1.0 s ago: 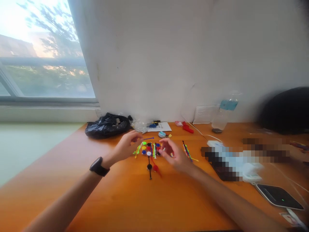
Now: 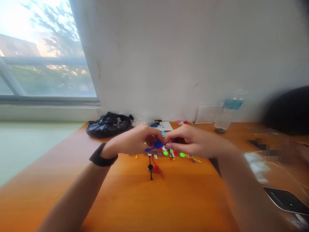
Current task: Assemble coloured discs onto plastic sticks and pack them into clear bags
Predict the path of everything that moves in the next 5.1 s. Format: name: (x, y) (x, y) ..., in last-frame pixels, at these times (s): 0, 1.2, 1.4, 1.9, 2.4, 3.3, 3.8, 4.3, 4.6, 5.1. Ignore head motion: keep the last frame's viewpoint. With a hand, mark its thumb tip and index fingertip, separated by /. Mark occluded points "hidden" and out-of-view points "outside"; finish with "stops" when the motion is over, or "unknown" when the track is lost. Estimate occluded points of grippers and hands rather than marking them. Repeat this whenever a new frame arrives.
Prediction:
blue plastic stick: (155, 148) (159, 145) (159, 145) (161, 156) (156, 155) (156, 155) (158, 158) (163, 159) (163, 161) (158, 166)
blue disc: (158, 144) (158, 145) (157, 145) (159, 156) (158, 157) (155, 154) (157, 156) (163, 158) (164, 165) (159, 168)
left hand: (163, 154)/(164, 149) (160, 152)/(163, 153) (158, 152)/(163, 153) (162, 163)/(166, 163) (154, 159)/(158, 152) (155, 155)/(155, 153) (156, 159)/(156, 156) (156, 164)/(157, 156) (151, 170)/(156, 170) (150, 171)/(155, 172)
right hand: (169, 148)/(172, 155) (164, 149)/(169, 155) (164, 152)/(173, 154) (167, 157)/(174, 164) (165, 156)/(166, 166) (170, 147)/(176, 171) (161, 154)/(158, 156) (162, 158)/(163, 159) (166, 166)/(167, 167) (158, 170)/(158, 172)

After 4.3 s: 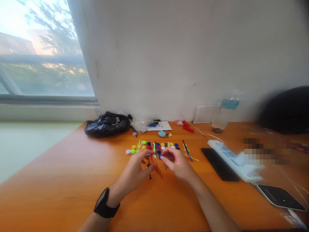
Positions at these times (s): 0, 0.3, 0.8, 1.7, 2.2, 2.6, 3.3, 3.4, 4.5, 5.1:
blue plastic stick: (161, 158) (162, 160) (157, 166) (154, 167) (153, 169) stops
blue disc: (161, 157) (163, 164) (158, 167) (155, 169) stops
yellow plastic stick: (138, 148) (138, 148) (138, 148) (138, 148) (138, 148) (138, 148) (138, 148) (138, 148) (127, 138) (132, 141)
red stick with red disc: (157, 169) (157, 169) (153, 168) (149, 172) stops
left hand: (155, 163)/(156, 156) (150, 169)/(154, 170) (149, 170)/(154, 171) (139, 164)/(144, 151) (134, 154)/(134, 150) (130, 152)/(131, 151) (133, 149)/(134, 146) (135, 148)/(136, 149) (127, 135)/(126, 137) (138, 148)/(136, 148)
right hand: (160, 157)/(162, 158) (164, 166)/(166, 166) (157, 169)/(156, 171) (156, 174)/(152, 174) (156, 174)/(151, 171) (156, 176)/(152, 173) stops

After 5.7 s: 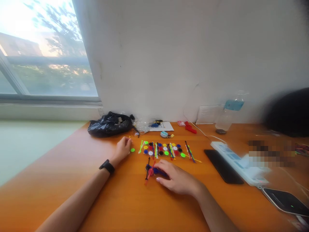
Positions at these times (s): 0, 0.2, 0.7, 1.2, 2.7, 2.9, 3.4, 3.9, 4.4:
yellow plastic stick: (129, 139) (127, 137) (136, 141) (129, 140) hidden hidden (146, 164) (153, 167) (153, 170)
left hand: (131, 139)/(131, 142) (125, 139)/(129, 140) (142, 149)/(142, 150) (133, 150)/(130, 150) (141, 141)/(139, 149) (148, 146)/(146, 160) (152, 153)/(153, 161) (153, 150)/(156, 157) (157, 156)/(156, 158)
right hand: (158, 179)/(153, 172) (158, 179)/(153, 172) (158, 179)/(153, 172) (158, 179)/(153, 173) (158, 169)/(154, 161) (159, 161)/(154, 153) (159, 161)/(161, 170) (162, 163)/(166, 174) (162, 165)/(167, 175)

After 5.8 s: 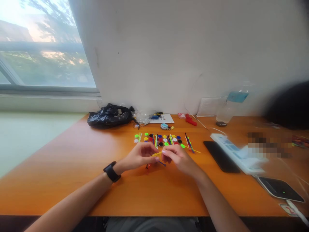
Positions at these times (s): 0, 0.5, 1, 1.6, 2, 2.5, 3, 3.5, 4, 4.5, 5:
yellow plastic stick: (156, 155) (155, 155) (158, 151) (156, 151) (155, 152) (156, 152) (158, 151) (157, 148) (158, 147) (155, 151) (155, 151)
yellow disc: (155, 155) (154, 155) (156, 155) (155, 152) (155, 152) (155, 152) (155, 152) (153, 149) (154, 149) stops
left hand: (160, 160)/(160, 156) (159, 163)/(157, 154) (159, 156)/(156, 154) (160, 156)/(156, 156) (159, 157)/(157, 154) (159, 157)/(158, 151) (158, 156)/(155, 152) (157, 152)/(154, 148) (156, 149)/(156, 148) (154, 150)/(156, 147) (153, 150)/(156, 147)
right hand: (163, 151)/(166, 162) (163, 151)/(167, 162) (164, 147)/(166, 156) (162, 148)/(160, 150) (162, 150)/(160, 151) (163, 151)/(162, 153) (166, 150)/(163, 151) (184, 155)/(185, 158) (173, 139)/(185, 150) (171, 140)/(183, 151) (170, 143)/(167, 142)

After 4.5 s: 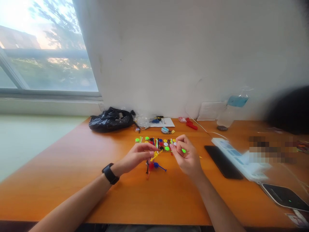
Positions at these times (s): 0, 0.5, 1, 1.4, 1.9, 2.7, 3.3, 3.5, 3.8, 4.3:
yellow plastic stick: (156, 155) (156, 155) (155, 151) (157, 155) (159, 153) (164, 156) (162, 160) (162, 159) (161, 162) (159, 161)
yellow disc: (156, 154) (156, 155) (155, 151) (157, 153) (159, 155) (166, 158) (165, 162) (164, 161) (163, 162) (160, 163)
left hand: (154, 154)/(157, 151) (154, 154)/(156, 151) (153, 150)/(153, 149) (156, 153)/(155, 151) (159, 157)/(158, 153) (139, 135)/(137, 137) (138, 137)/(138, 137) (138, 137)/(138, 137) (148, 149)/(144, 153) (154, 164)/(145, 163)
right hand: (172, 144)/(184, 155) (171, 147)/(168, 146) (177, 142)/(175, 170) (162, 152)/(162, 154) (159, 155)/(161, 158) (169, 158)/(172, 161) (166, 161)/(170, 164) (167, 161)/(170, 165) (164, 163)/(168, 166) (160, 166)/(163, 167)

